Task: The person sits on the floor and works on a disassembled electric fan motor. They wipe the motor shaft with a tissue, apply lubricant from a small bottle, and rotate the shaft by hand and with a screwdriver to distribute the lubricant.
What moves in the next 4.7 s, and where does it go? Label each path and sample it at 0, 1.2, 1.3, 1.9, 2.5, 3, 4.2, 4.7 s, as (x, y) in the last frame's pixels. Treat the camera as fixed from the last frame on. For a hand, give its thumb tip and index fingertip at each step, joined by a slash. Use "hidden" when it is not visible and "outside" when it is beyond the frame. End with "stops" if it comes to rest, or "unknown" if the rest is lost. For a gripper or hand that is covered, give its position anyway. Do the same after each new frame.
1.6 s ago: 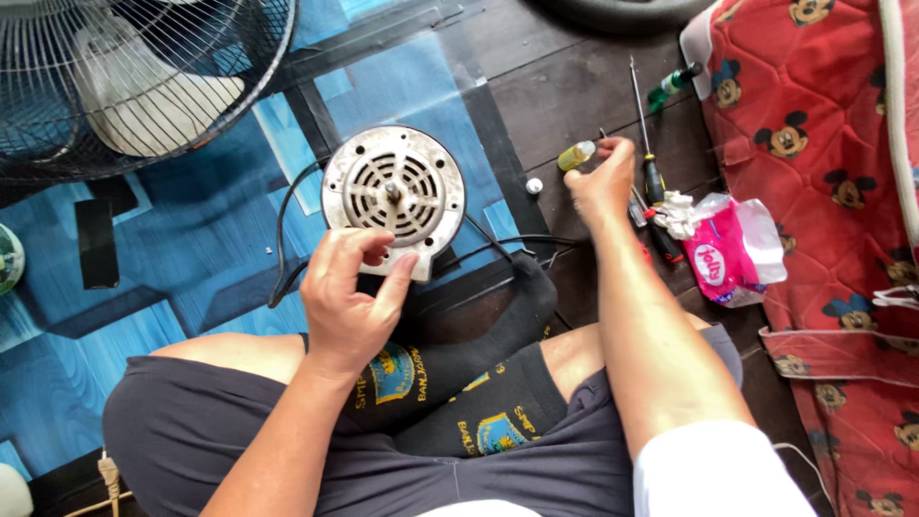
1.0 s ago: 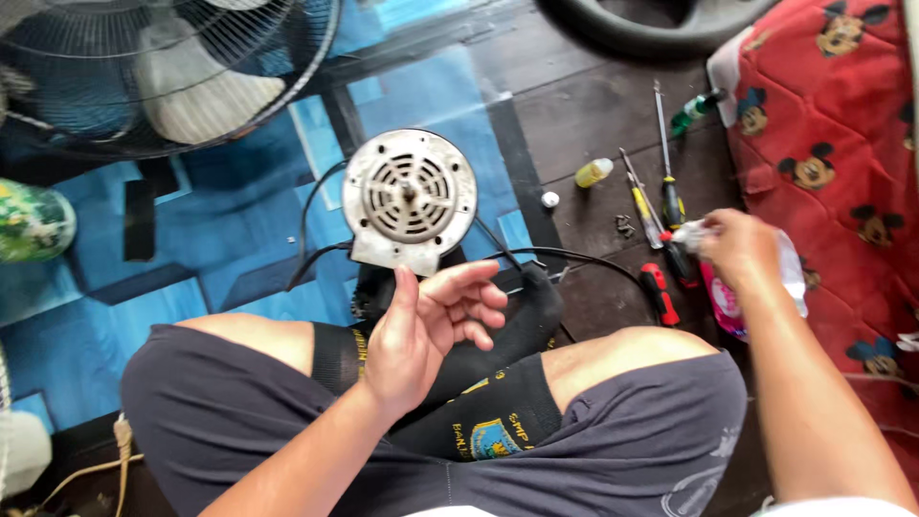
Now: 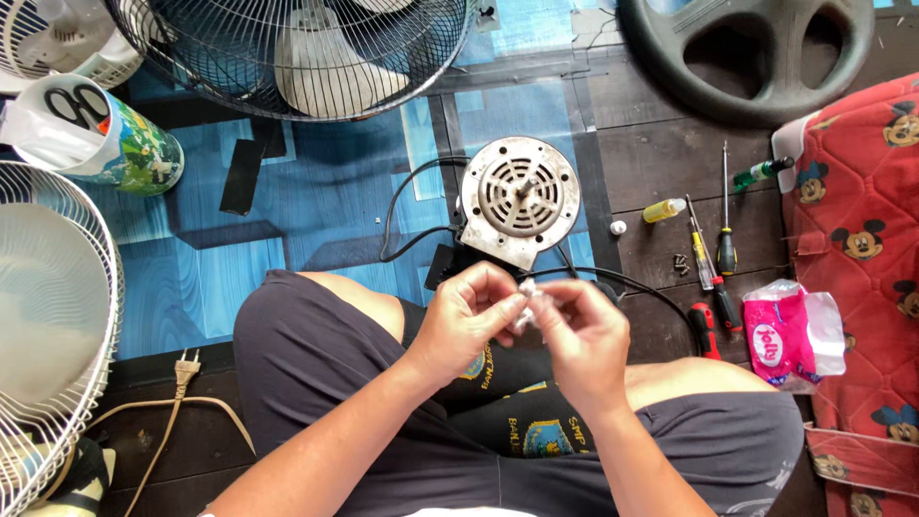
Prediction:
crumpled white tissue: (526, 304) (488, 286) (489, 278) (476, 299) (478, 297) (485, 282) (566, 263) (626, 259)
left hand: (522, 298)/(521, 297) (465, 289)/(476, 272) (372, 231)/(433, 239) (352, 228)/(429, 235) (355, 229)/(434, 238) (485, 297)/(489, 270) (436, 218)/(450, 213) (491, 237)/(469, 207)
right hand: (535, 299)/(538, 291) (491, 293)/(502, 278) (495, 292)/(507, 272) (460, 310)/(469, 287) (466, 301)/(471, 283) (493, 297)/(498, 277) (566, 273)/(574, 258) (629, 264)/(638, 253)

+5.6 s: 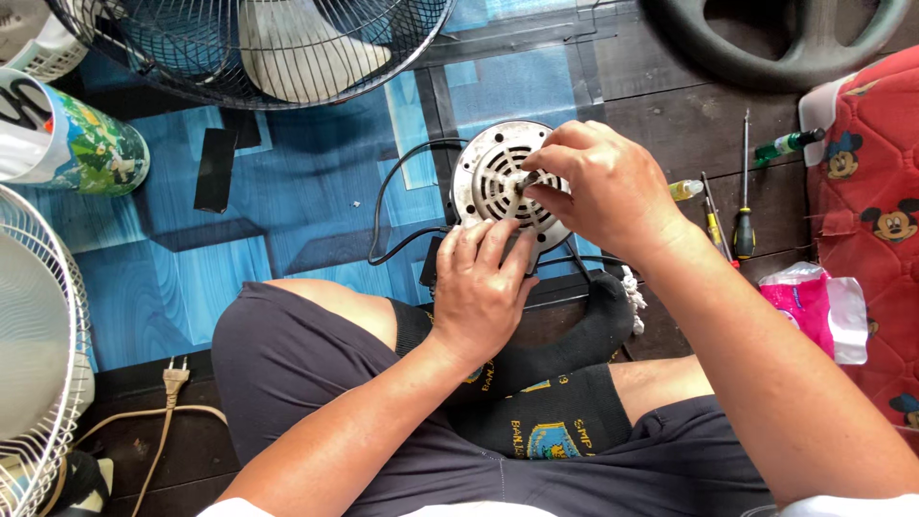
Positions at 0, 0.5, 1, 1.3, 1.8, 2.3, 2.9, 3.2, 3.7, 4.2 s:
black fan motor with vented metal face and shaft: (513, 185) (506, 186) (509, 186) (507, 186) (508, 188) (517, 188) (545, 213) stops
left hand: (533, 279)/(530, 232) (531, 279)/(530, 233) (532, 280)/(529, 238) (531, 280)/(531, 237) (534, 278)/(532, 231) (490, 196)/(444, 144) (529, 261)/(480, 212) (538, 271)/(486, 186) stops
right hand: (529, 191)/(528, 164) (523, 182)/(544, 180) (522, 189)/(543, 174) (513, 178)/(545, 176) (519, 185)/(550, 178) (570, 204)/(586, 165) (597, 216)/(603, 187) (572, 219)/(596, 213) (576, 221)/(595, 217) (567, 221)/(592, 210)

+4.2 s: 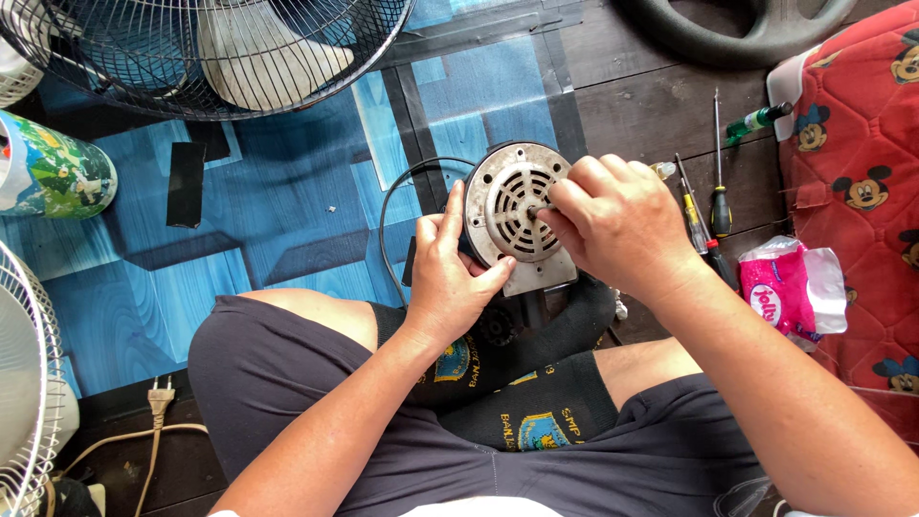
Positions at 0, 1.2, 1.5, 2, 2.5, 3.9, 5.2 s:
crumpled white tissue: (620, 307) (620, 307) (620, 307) (620, 307) (620, 307) (620, 307) (601, 227)
left hand: (513, 263)/(455, 179) (514, 262)/(457, 179) (513, 262)/(456, 179) (513, 260)/(455, 178) (511, 261)/(452, 179) (514, 260)/(460, 176) (487, 250)/(451, 185)
right hand: (541, 215)/(566, 202) (548, 213)/(567, 203) (547, 213)/(567, 210) (542, 207)/(566, 210) (534, 205)/(569, 213) (552, 213)/(565, 204) (614, 220)/(612, 198)

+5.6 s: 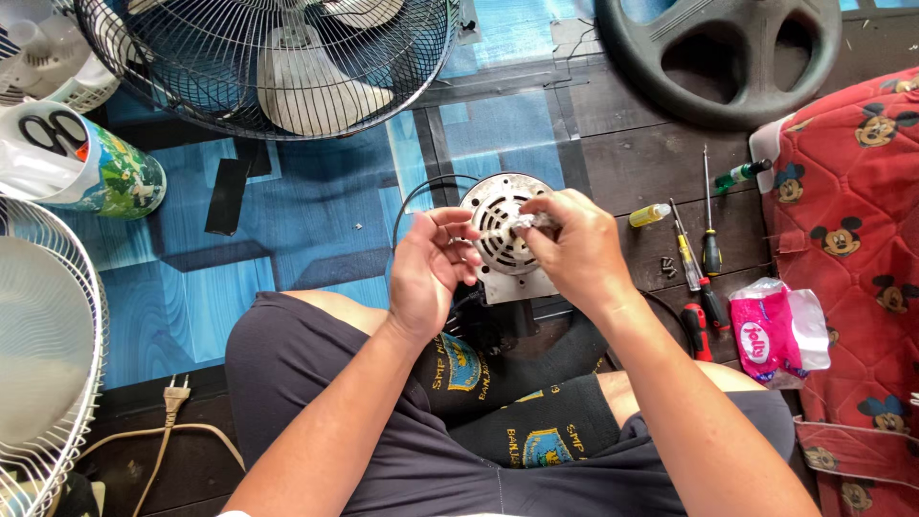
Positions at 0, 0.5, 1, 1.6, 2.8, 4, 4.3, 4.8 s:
crumpled white tissue: (528, 223) (591, 230) (605, 279) (618, 321) stops
black fan motor with vented metal face and shaft: (505, 234) (505, 234) (505, 234) (505, 234) (496, 229) (494, 228) (496, 230) (535, 240)
left hand: (418, 215)/(464, 217) (378, 199)/(449, 214) (409, 230)/(479, 244) (439, 255)/(502, 273) (509, 278)/(432, 205) (510, 278)/(429, 205) (510, 279)/(431, 206) (566, 289)/(508, 197)
right hand: (523, 227)/(528, 206) (578, 236)/(583, 221) (615, 279)/(629, 273) (545, 320)/(555, 321) (510, 221)/(518, 216) (517, 226)/(523, 221) (495, 219)/(535, 222) (573, 232)/(603, 236)

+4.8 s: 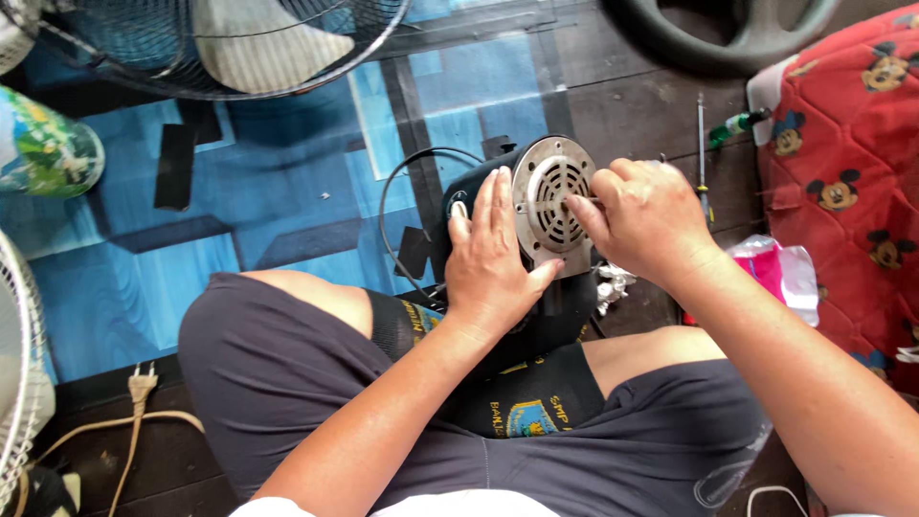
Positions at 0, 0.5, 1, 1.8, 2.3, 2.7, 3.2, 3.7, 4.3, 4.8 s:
black fan motor with vented metal face and shaft: (528, 213) (548, 215) stops
left hand: (563, 267)/(499, 164) (565, 254)/(534, 147) (561, 259)/(531, 153) stops
right hand: (572, 203)/(605, 207) (589, 209)/(614, 215) (593, 209)/(624, 212) (582, 203)/(614, 218) (581, 215)/(615, 209) (585, 214)/(613, 209) (582, 211)/(613, 212) stops

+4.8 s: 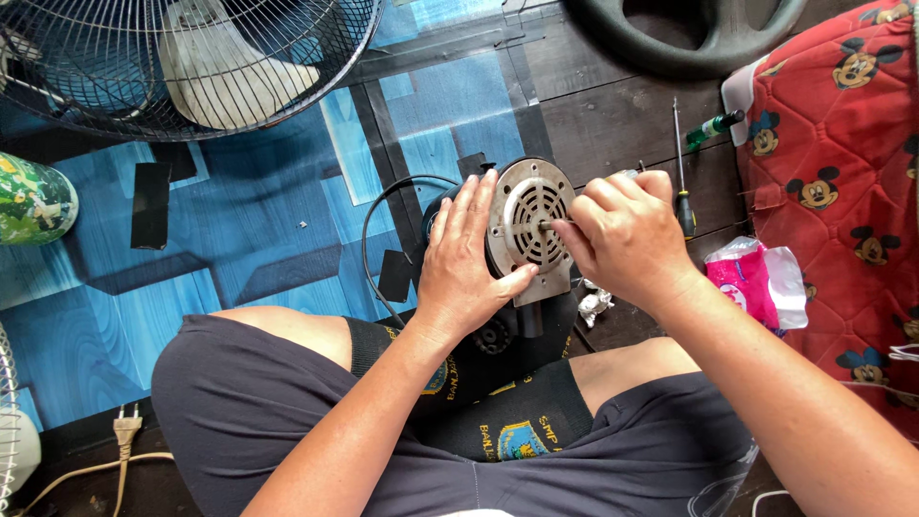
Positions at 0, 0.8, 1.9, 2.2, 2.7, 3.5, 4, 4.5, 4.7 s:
left hand: (532, 272)/(491, 173) (494, 252)/(409, 190) (463, 262)/(434, 234) (454, 258)/(433, 244) (540, 261)/(484, 174) (533, 255)/(481, 176) stops
right hand: (555, 222)/(585, 226) (571, 223)/(593, 223) (591, 231)/(603, 225) (588, 231)/(600, 225) (563, 235)/(583, 226) (558, 238)/(586, 224) (559, 223)/(587, 229) (563, 229)/(583, 224) (567, 230)/(578, 220)

